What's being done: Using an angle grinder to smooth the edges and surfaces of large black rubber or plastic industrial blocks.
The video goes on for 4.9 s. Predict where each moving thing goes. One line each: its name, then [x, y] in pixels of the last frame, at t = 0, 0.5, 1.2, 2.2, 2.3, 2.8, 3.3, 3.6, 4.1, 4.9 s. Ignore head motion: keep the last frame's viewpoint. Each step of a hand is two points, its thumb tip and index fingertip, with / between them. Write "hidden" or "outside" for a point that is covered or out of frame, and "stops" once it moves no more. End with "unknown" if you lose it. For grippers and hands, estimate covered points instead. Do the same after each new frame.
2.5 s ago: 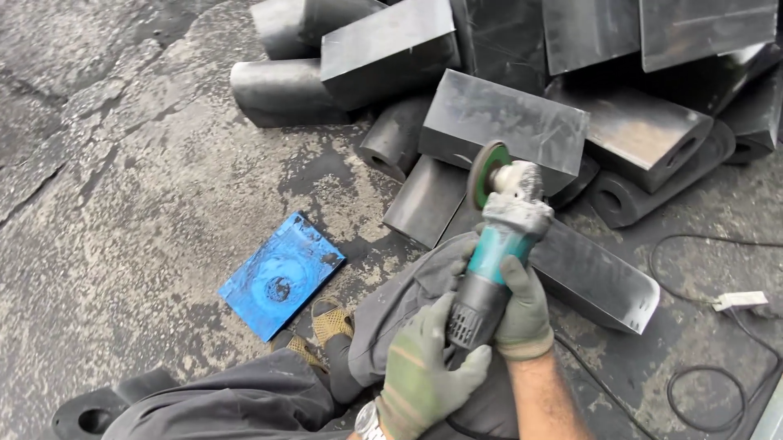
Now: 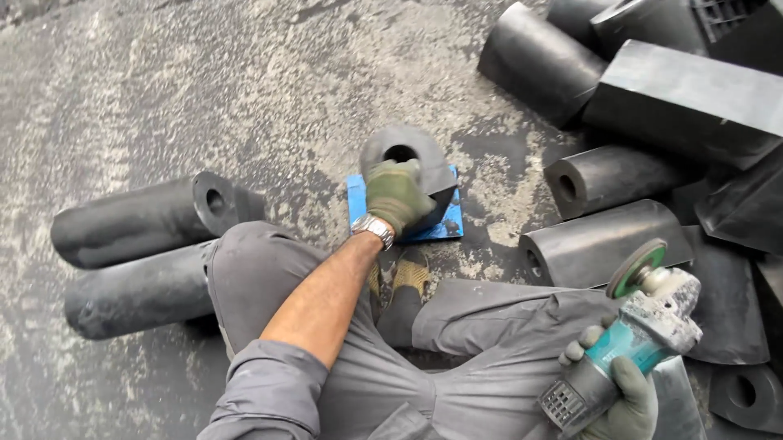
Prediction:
teal angle grinder with green disc: [626, 342] [534, 314] [475, 312] [454, 315] [446, 319] [445, 318] [453, 312] [481, 299] [482, 294] [456, 307]
black D-shaped rubber block with hole: [409, 171] [405, 196] [422, 200] [426, 214] stops
left hand: [425, 196]/[416, 181] [416, 234]/[410, 208] [413, 172]/[404, 164] [413, 172]/[408, 164] [414, 174]/[408, 163] [412, 172]/[408, 160] [416, 166]/[411, 161] [416, 164]/[412, 160] stops
right hand: [608, 399]/[594, 359] [527, 321]/[521, 298] [460, 331]/[472, 307] [434, 332]/[452, 300] [430, 338]/[450, 299] [430, 338]/[448, 303] [433, 330]/[451, 298] [454, 318]/[471, 298] [458, 314]/[472, 293] [437, 324]/[453, 301]

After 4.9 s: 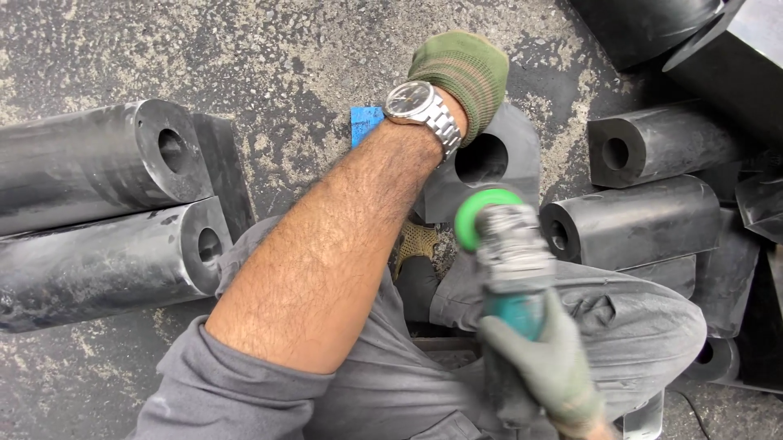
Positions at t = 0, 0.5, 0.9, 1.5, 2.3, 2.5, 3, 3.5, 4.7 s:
teal angle grinder with green disc: [514, 301] [529, 299] [548, 313] [553, 316] [483, 293] [529, 294] [527, 289] [545, 299] [512, 329]
left hand: [485, 80]/[476, 74] [483, 83]/[475, 76] [488, 80]/[480, 71] [499, 86]/[493, 77] [500, 80]/[494, 71] [500, 83]/[496, 72] [500, 86]/[497, 70] [498, 75]/[494, 68] [493, 114]/[491, 104]
right hand: [490, 321]/[505, 287] [503, 323]/[516, 290] [515, 333]/[530, 298] [519, 335]/[536, 297] [466, 319]/[484, 276] [497, 319]/[513, 285] [498, 316]/[515, 279] [519, 325]/[536, 291] [493, 358]/[508, 299]

